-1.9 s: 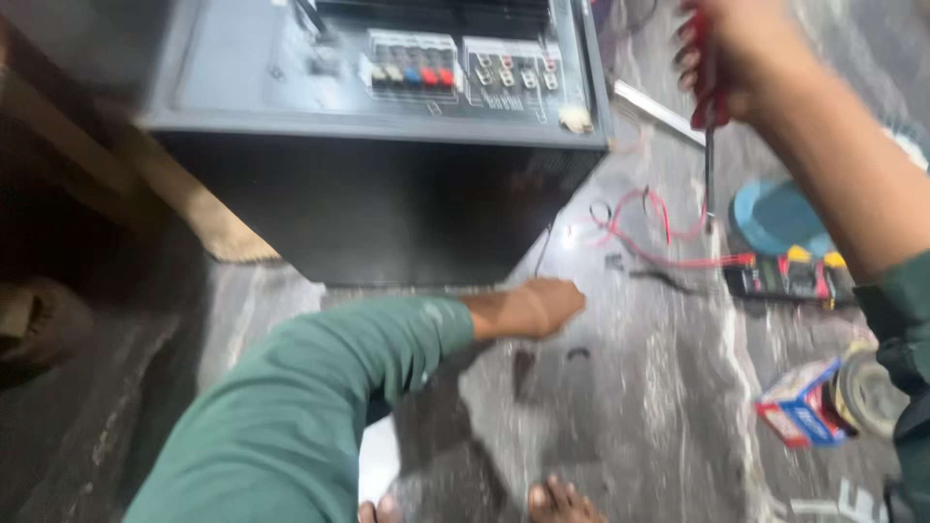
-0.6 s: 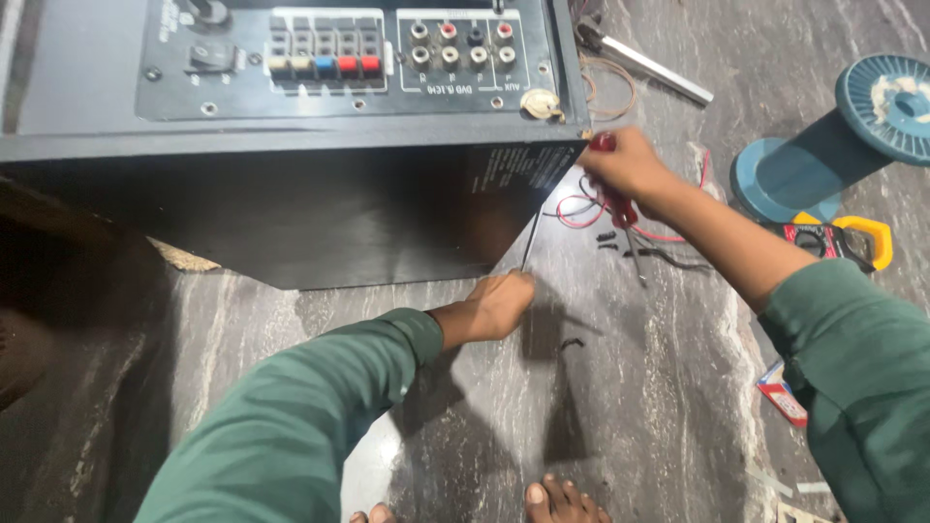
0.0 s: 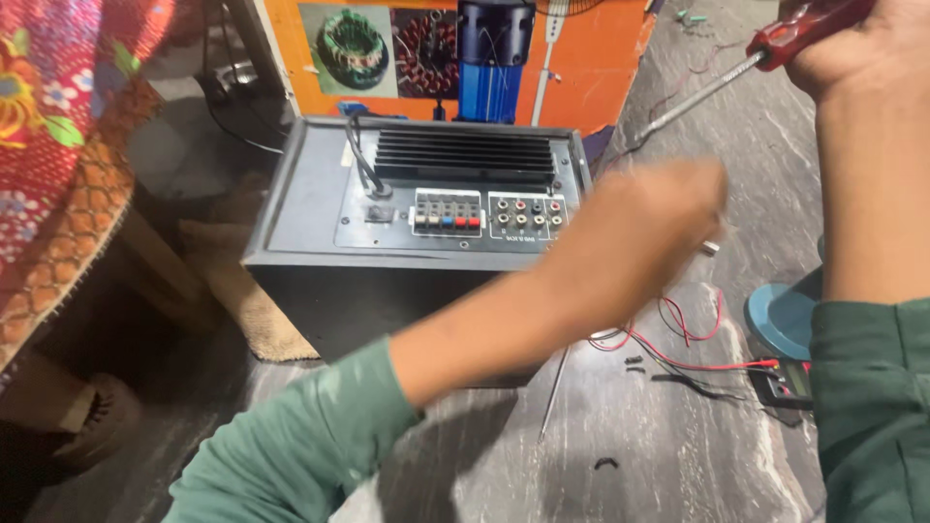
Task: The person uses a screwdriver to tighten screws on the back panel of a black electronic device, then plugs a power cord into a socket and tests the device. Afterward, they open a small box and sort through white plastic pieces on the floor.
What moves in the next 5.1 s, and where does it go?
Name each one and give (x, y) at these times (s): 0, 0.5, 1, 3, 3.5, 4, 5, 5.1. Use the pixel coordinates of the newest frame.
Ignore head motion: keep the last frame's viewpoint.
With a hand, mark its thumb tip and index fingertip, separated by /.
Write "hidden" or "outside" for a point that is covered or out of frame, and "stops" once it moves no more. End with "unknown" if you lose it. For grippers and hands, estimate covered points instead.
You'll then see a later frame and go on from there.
large red-handled screwdriver: (766, 51) (695, 56) (690, 57) hidden (663, 59) (658, 68) (646, 90) (647, 91)
left hand: (686, 224)/(680, 208) (574, 186)/(567, 167) (572, 193)/(568, 163) (569, 192)/(565, 171) (572, 196)/(560, 176) (577, 195)/(565, 176) (581, 234)/(574, 210) (580, 234)/(577, 213)

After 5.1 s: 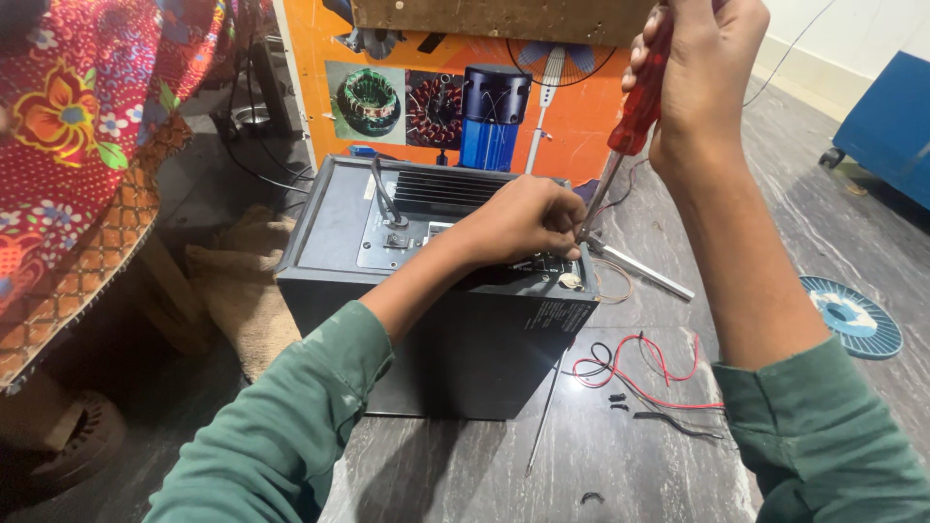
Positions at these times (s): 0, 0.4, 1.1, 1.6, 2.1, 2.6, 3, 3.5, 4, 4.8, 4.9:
large red-handled screwdriver: (628, 137) (622, 142) (605, 144) (598, 149) (608, 122) (607, 161) (598, 165) (654, 152) (639, 142) (624, 167) (623, 168)
left hand: (571, 255)/(569, 237) (571, 255)/(574, 240) (581, 194)/(595, 199) (598, 175)/(617, 151) (634, 112)/(624, 143) (602, 126)/(612, 136) (615, 121)/(645, 146) (630, 113)/(674, 159) (651, 135)/(653, 140) (618, 105)/(655, 155) (611, 102)/(656, 156)
right hand: outside/(661, 22) outside/(652, 26) (606, 20)/(646, 26) (630, 3)/outside (602, 51)/(583, 15) (593, 67)/(651, 60) (621, 84)/(603, 19) (683, 42)/(668, 17) (654, 33)/(697, 58) (644, 31)/(647, 23) (642, 60)/(627, 33)

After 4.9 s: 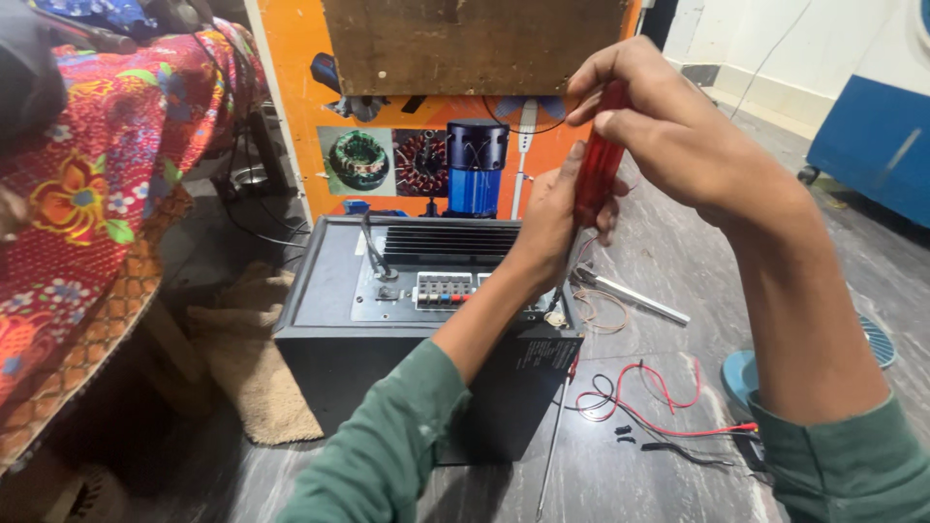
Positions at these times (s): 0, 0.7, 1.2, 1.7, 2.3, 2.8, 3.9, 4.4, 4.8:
large red-handled screwdriver: (590, 200) (580, 201) (556, 219) (663, 307) (608, 235) (632, 179) (545, 181) (528, 209) (540, 206)
left hand: (574, 142)/(622, 187) (551, 160)/(590, 170) (557, 155)/(604, 174) (545, 162)/(577, 196) (566, 159)/(616, 194) (597, 161)/(619, 169) (623, 182)/(591, 204) (616, 197)/(596, 184) (616, 199)/(607, 215)
right hand: (591, 108)/(575, 86) (558, 95)/(595, 90) (590, 127)/(575, 95) (551, 88)/(561, 105) (594, 118)/(588, 105) (587, 55)/(617, 98) (594, 99)/(573, 110) (570, 81)/(563, 113) (588, 93)/(582, 125)

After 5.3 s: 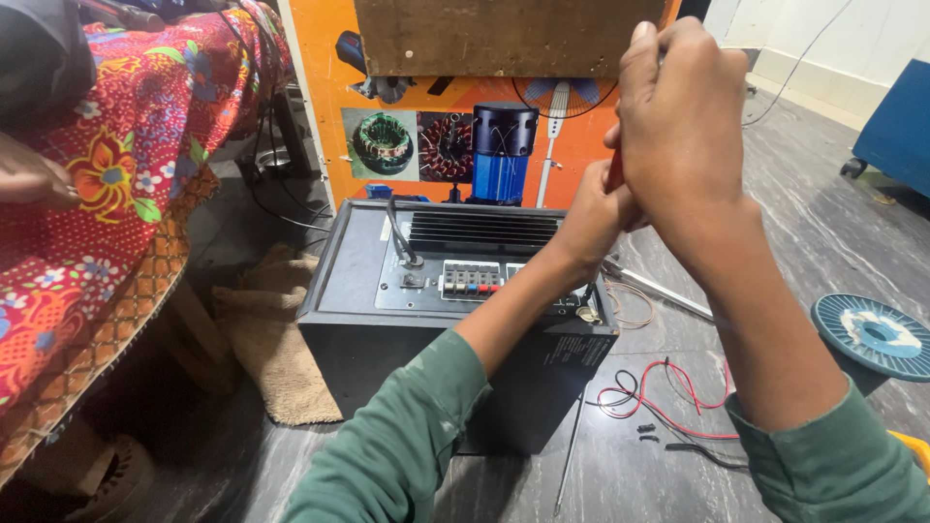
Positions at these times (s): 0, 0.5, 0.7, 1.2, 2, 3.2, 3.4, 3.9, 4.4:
large red-handled screwdriver: (616, 171) (750, 220) (693, 322) (671, 445) (652, 493) stops
left hand: (663, 171)/(649, 190) (638, 250)/(600, 211) (571, 275)/(545, 220) (562, 261)/(540, 220) (551, 233)/(527, 214) (552, 244)/(551, 239) (548, 243)/(552, 240) (546, 265)/(556, 254) (546, 258)/(551, 251)
right hand: (638, 31)/(637, 79) (705, 74)/(720, 90) (616, 246)/(634, 263) (601, 402)/(626, 401) (598, 202)/(577, 214) (555, 201)/(546, 214) (550, 193)/(544, 209) (549, 203)/(544, 208) (549, 204)/(545, 212)

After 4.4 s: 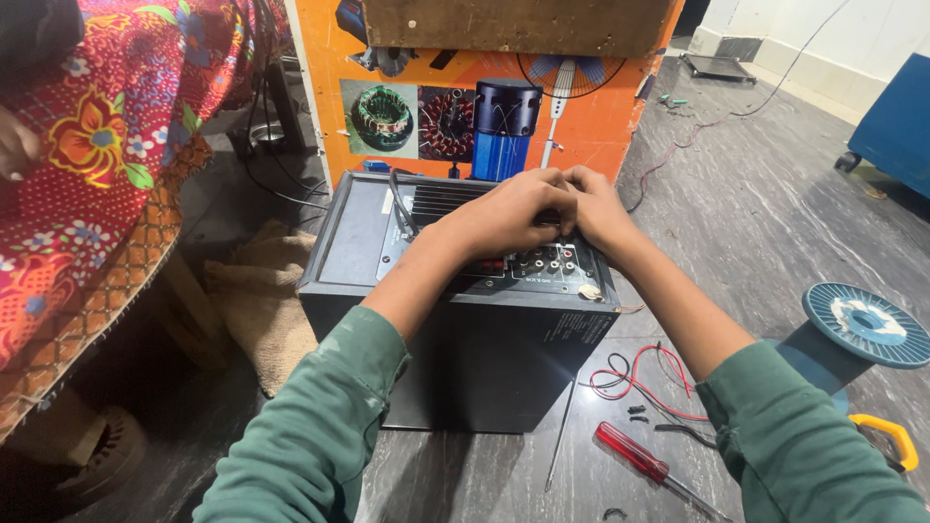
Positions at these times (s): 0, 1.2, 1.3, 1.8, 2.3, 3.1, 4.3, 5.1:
left hand: (554, 235)/(560, 228) (555, 242)/(566, 233) (558, 242)/(565, 231) (556, 240)/(561, 233) (555, 241)/(560, 235) (502, 176)/(494, 176) (542, 244)/(524, 192) (540, 241)/(526, 201)
right hand: (557, 182)/(551, 190) (556, 183)/(551, 188) (555, 183)/(551, 189) (555, 180)/(550, 191) (554, 181)/(551, 189) (525, 189)/(523, 188) (555, 182)/(552, 180) (579, 172)/(542, 193)

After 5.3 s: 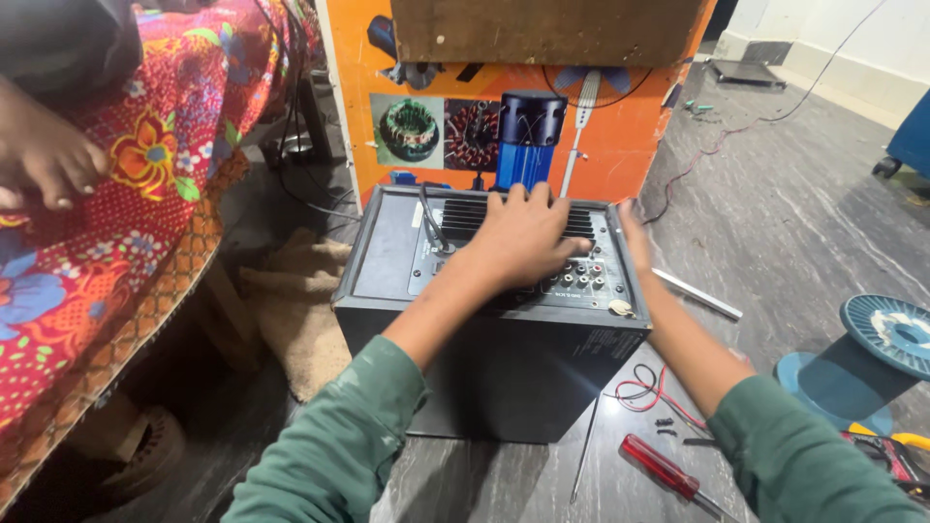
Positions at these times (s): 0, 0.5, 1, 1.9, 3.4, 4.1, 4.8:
black subwoofer box: (491, 318) (497, 295) (495, 293) (493, 287) (568, 310) (564, 300) (531, 328)
left hand: (588, 250)/(556, 215) (593, 239)/(573, 201) (586, 230)/(564, 206) (571, 235)/(563, 192) (668, 245)/(667, 187) (669, 241)/(666, 217) (635, 249)/(620, 225)
right hand: (606, 202)/(566, 217) (573, 288)/(543, 282) (559, 288)/(531, 282) unknown

